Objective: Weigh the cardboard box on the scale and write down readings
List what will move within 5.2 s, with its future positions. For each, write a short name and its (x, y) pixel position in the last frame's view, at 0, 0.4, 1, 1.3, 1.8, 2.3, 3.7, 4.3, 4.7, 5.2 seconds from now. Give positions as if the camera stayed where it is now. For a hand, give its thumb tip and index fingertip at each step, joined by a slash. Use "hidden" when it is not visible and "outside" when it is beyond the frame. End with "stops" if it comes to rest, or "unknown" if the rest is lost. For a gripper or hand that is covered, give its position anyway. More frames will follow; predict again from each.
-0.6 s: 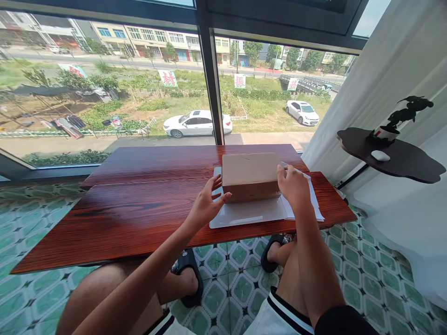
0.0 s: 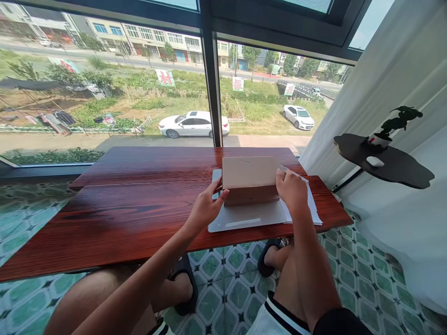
brown cardboard box: (250, 179) (250, 178) (249, 177) (243, 173) (222, 170) (196, 169) (176, 184) (173, 188) (169, 187) (169, 187)
left hand: (229, 189)/(225, 175) (229, 189)/(227, 175) (225, 187)/(223, 173) (217, 185)/(216, 170) (185, 178)/(188, 166) (147, 171)/(154, 165) (121, 183)/(127, 175) unknown
right hand: (279, 172)/(283, 179) (280, 172)/(283, 180) (281, 170)/(283, 178) (275, 168)/(279, 175) (256, 167)/(258, 177) (220, 180)/(232, 178) (201, 203)/(207, 182) (195, 205)/(208, 179) (203, 197)/(212, 182) (254, 179)/(253, 173)

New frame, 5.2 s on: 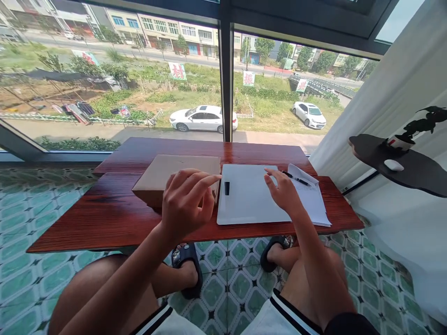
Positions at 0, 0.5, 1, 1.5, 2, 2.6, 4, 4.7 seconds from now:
black pen: (296, 179) (296, 179) (296, 179) (296, 178) (301, 172) (324, 186) (317, 186) (318, 186)
left hand: (207, 188)/(222, 182) (275, 212)/(287, 215) (309, 242)/(312, 238) (308, 238)/(315, 234) (307, 244)/(315, 240) (306, 242)/(313, 239) stops
right hand: (265, 175)/(264, 170) (297, 169)/(294, 168) (312, 181)/(308, 178) (306, 184)/(304, 180) (307, 181)/(308, 181) (302, 181)/(306, 184) (300, 180)/(304, 189) (301, 179)/(304, 189)

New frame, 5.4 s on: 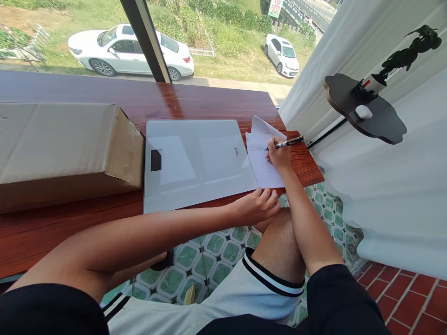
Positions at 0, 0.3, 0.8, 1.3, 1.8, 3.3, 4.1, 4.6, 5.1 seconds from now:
brown cardboard box: (63, 152) (63, 152) (63, 152) (63, 152) (63, 152) (63, 152) (63, 152) (43, 156) (33, 157)
black pen: (286, 143) (284, 143) (297, 146) (273, 152) (258, 154) (255, 157) stops
right hand: (268, 139)/(271, 150) (266, 140)/(271, 150) (279, 128)/(281, 139) (274, 142)/(266, 136) (261, 145)/(250, 138) (181, 161)/(188, 164) (149, 151)/(156, 132) (98, 169)/(128, 145) (86, 168)/(123, 141)

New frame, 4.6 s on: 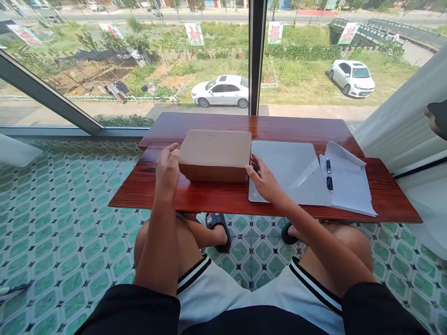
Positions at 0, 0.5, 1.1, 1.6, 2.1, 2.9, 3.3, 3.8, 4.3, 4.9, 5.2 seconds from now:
brown cardboard box: (215, 154) (216, 154) (215, 154) (215, 148) (216, 138) (279, 132) (298, 139) (305, 148) (303, 153) stops
right hand: (246, 165)/(248, 153) (243, 163)/(247, 151) (244, 162)/(242, 150) (253, 156)/(245, 144) (267, 149)/(257, 139) (344, 135)/(317, 143) (360, 138)/(330, 142) (358, 145)/(339, 156) (350, 149)/(335, 158) (353, 148)/(333, 155) (388, 147)/(372, 136)

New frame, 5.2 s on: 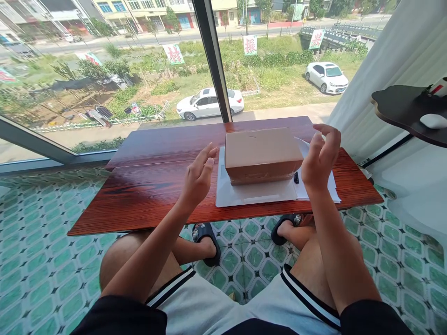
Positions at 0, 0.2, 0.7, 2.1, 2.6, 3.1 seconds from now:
left hand: (213, 158)/(214, 144) (200, 164)/(201, 134) (201, 228)/(205, 180) (220, 236)/(232, 246) (218, 229)/(221, 230) (218, 205)/(223, 210)
right hand: (318, 136)/(309, 128) (287, 145)/(278, 131) (181, 219)/(160, 182) unknown

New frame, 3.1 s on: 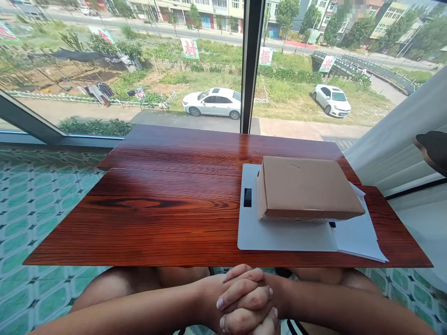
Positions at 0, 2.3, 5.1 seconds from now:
left hand: (243, 246)/(245, 250) (230, 270)/(255, 271) unknown
right hand: (267, 271)/(275, 278) (271, 268)/(278, 290) unknown

